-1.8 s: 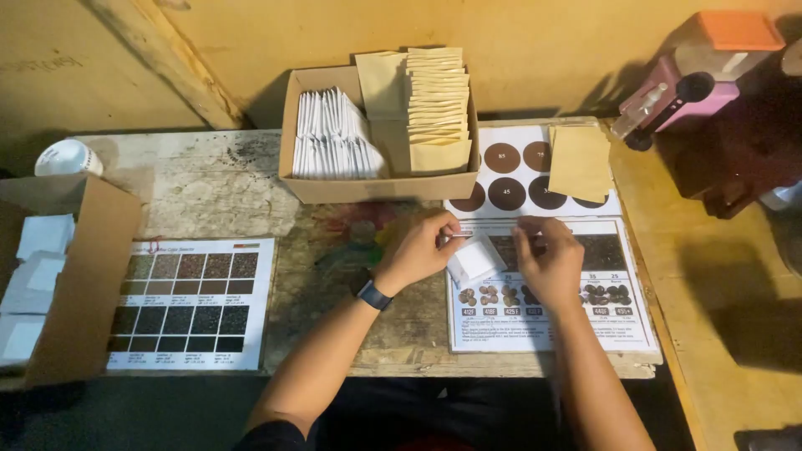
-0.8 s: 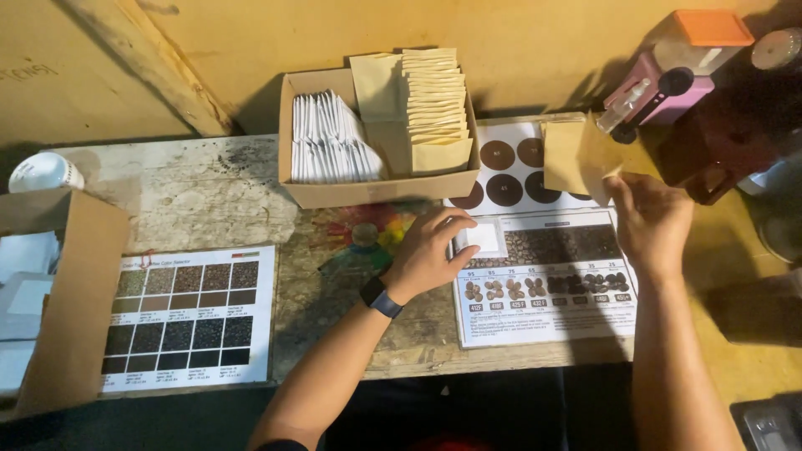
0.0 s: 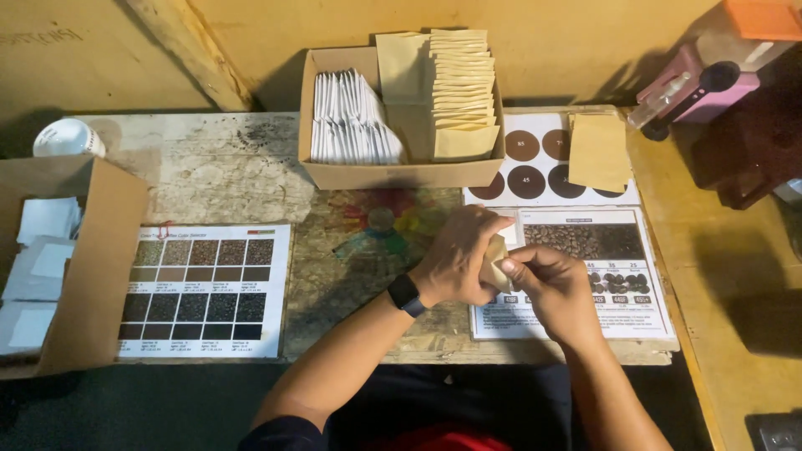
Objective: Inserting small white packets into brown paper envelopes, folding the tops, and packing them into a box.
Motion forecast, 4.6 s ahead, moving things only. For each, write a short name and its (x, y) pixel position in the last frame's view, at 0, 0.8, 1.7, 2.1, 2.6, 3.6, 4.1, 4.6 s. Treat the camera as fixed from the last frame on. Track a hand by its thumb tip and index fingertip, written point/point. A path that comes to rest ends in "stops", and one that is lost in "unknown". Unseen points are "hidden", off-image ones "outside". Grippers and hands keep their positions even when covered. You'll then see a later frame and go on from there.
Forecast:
brown paper envelope: (495, 262) (493, 270) (502, 272) (506, 264) (515, 277) (517, 286) (503, 259) (477, 229)
left hand: (491, 278)/(514, 220) (505, 286)/(519, 230) (491, 295)/(522, 230) (484, 285)/(521, 222) (488, 289)/(533, 241) (484, 270)/(534, 251) (474, 248)/(519, 230) (474, 242)/(484, 198)
right hand: (496, 259)/(494, 261) (501, 283)/(502, 276) (509, 277)/(512, 276) (517, 277)/(507, 270) (531, 289)/(524, 306) (528, 312)/(534, 321) (531, 284)/(512, 282) (500, 242)/(498, 211)

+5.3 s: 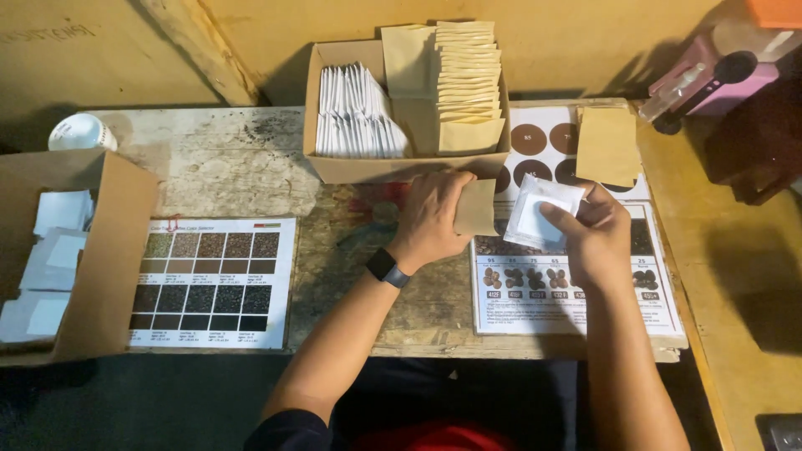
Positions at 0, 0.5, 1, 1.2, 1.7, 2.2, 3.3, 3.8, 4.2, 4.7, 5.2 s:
brown paper envelope: (474, 208) (476, 210) (478, 214) (481, 216) (483, 216) (483, 221) (492, 232) stops
left hand: (469, 221)/(475, 175) (475, 225)/(476, 181) (471, 227)/(479, 182) (467, 229)/(479, 182) (466, 231)/(480, 185) (469, 240)/(478, 186) (474, 261)/(496, 200) (477, 262)/(499, 195) (479, 263)/(496, 194) (480, 264)/(500, 198) (486, 266)/(502, 202)
right hand: (533, 206)/(550, 197) (553, 205)/(573, 204) (550, 209)/(572, 209) (545, 210)/(568, 211) (547, 207)/(566, 207) (531, 213)/(551, 214) (533, 217)/(553, 199) (528, 235)/(557, 199) (522, 255)/(555, 206) (527, 248)/(559, 218) (523, 247)/(555, 218)

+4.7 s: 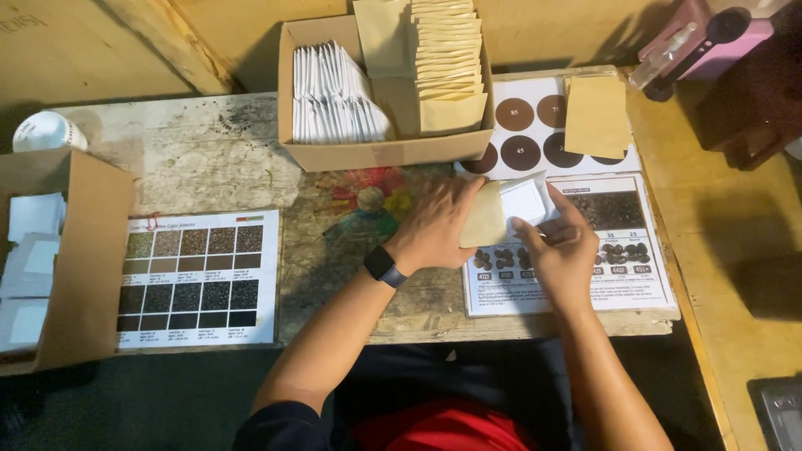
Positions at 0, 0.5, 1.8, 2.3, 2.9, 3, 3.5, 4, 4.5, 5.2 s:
white filter packet: (525, 204) (526, 204) (516, 213) (514, 216) (514, 217) (523, 212) (482, 250) (453, 255) (460, 251) hidden
brown paper envelope: (482, 215) (485, 215) (486, 218) (485, 220) (485, 217) (489, 213) (469, 195) (449, 199) (450, 195) (467, 202)
left hand: (470, 245)/(487, 176) (475, 247)/(488, 181) (470, 247)/(487, 178) (464, 239)/(487, 177) (458, 234)/(489, 171) (467, 221)/(485, 167) (436, 189)/(433, 142) (455, 188)/(478, 173) (464, 182)/(480, 180) (483, 196)/(502, 190)
right hand: (517, 226)/(549, 194) (512, 226)/(544, 194) (526, 224)/(527, 204) (509, 230)/(525, 213) (493, 231)/(505, 221) (506, 224)/(519, 215) (491, 240)/(489, 242) (469, 243)/(465, 255) (472, 241)/(476, 245) (491, 241)/(494, 255)

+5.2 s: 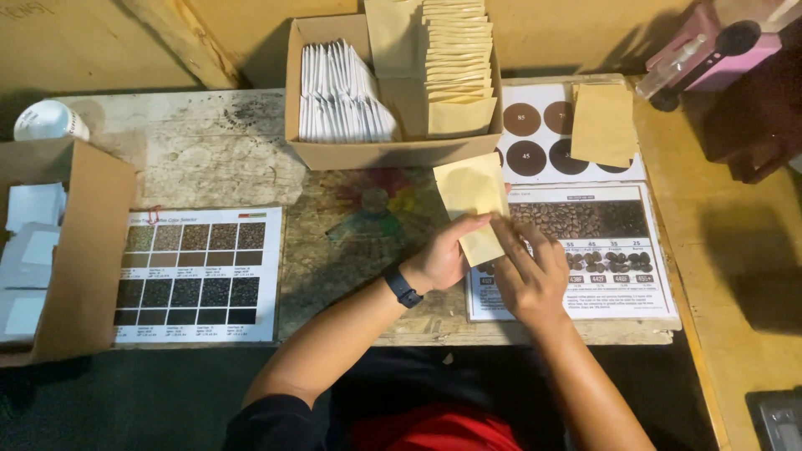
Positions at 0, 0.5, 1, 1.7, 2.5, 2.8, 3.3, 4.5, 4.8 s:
brown paper envelope: (475, 207) (471, 217) (475, 225) (468, 214) (474, 226) (477, 224) (479, 220) (516, 220) (499, 230)
left hand: (491, 202)/(511, 196) (479, 201)/(500, 168) (478, 209)/(497, 168) (470, 207)/(500, 170) (488, 233)/(526, 199) (488, 231)/(529, 196) (494, 226)/(529, 201) (503, 221)/(498, 214) (500, 217)/(487, 228)
right hand: (499, 247)/(501, 261) (506, 256)/(506, 270) (513, 251)/(508, 269) (493, 242)/(490, 229) (487, 251)/(484, 233) (488, 249)/(485, 231) (526, 257)/(500, 221) (540, 216)/(536, 233) (500, 223)/(508, 228)

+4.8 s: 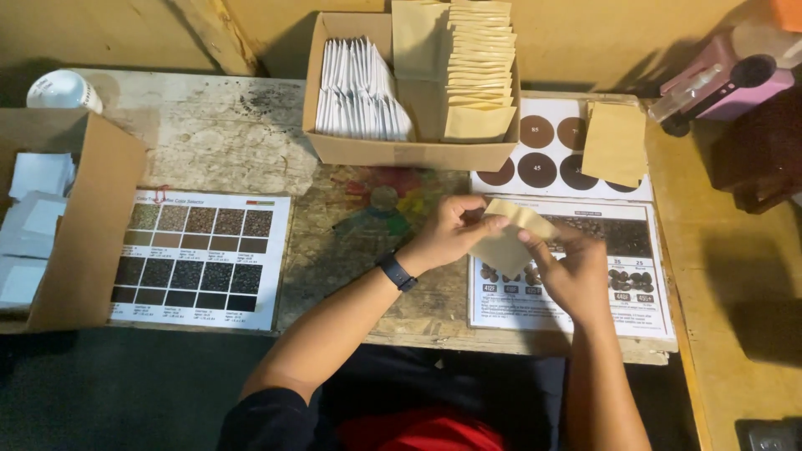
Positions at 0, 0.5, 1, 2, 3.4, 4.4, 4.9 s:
brown paper envelope: (511, 237) (511, 220) (519, 210) (478, 215) (431, 28) (433, 30) (421, 43)
left hand: (514, 224)/(500, 234) (517, 218)/(504, 218) (512, 225)/(504, 221) (493, 220)/(496, 176) (404, 41)/(430, 4) (415, 52)/outside (365, 54)/(363, 62)
right hand: (513, 230)/(520, 236) (519, 218)/(517, 220) (522, 220)/(522, 220) (483, 243)/(497, 251) (491, 232)/(490, 226) stops

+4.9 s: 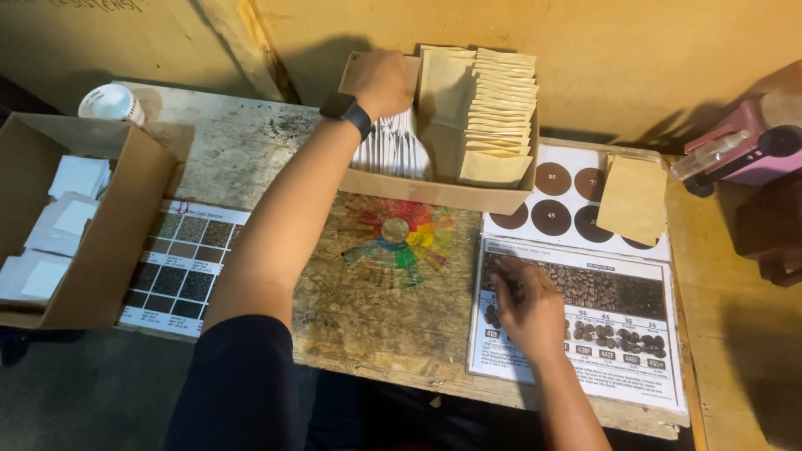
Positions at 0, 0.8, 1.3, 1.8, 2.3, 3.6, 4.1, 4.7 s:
white filter packet: hidden hidden (404, 100) (516, 261) (520, 251) (514, 250) (516, 251) (526, 253)
left hand: (392, 93)/(389, 101) (406, 125)/(400, 121) (387, 109)/(384, 104) (504, 259)/(500, 234) (513, 274)/(492, 260) (486, 256)/(484, 236) (502, 259)/(499, 256) (502, 256)/(506, 249)
right hand: (496, 279)/(502, 265) (499, 279)/(501, 268) (496, 279)/(503, 272) (528, 267)/(523, 261) (494, 274)/(526, 251) (389, 313)/(420, 297) (546, 245)/(569, 220) (528, 256)/(525, 249)

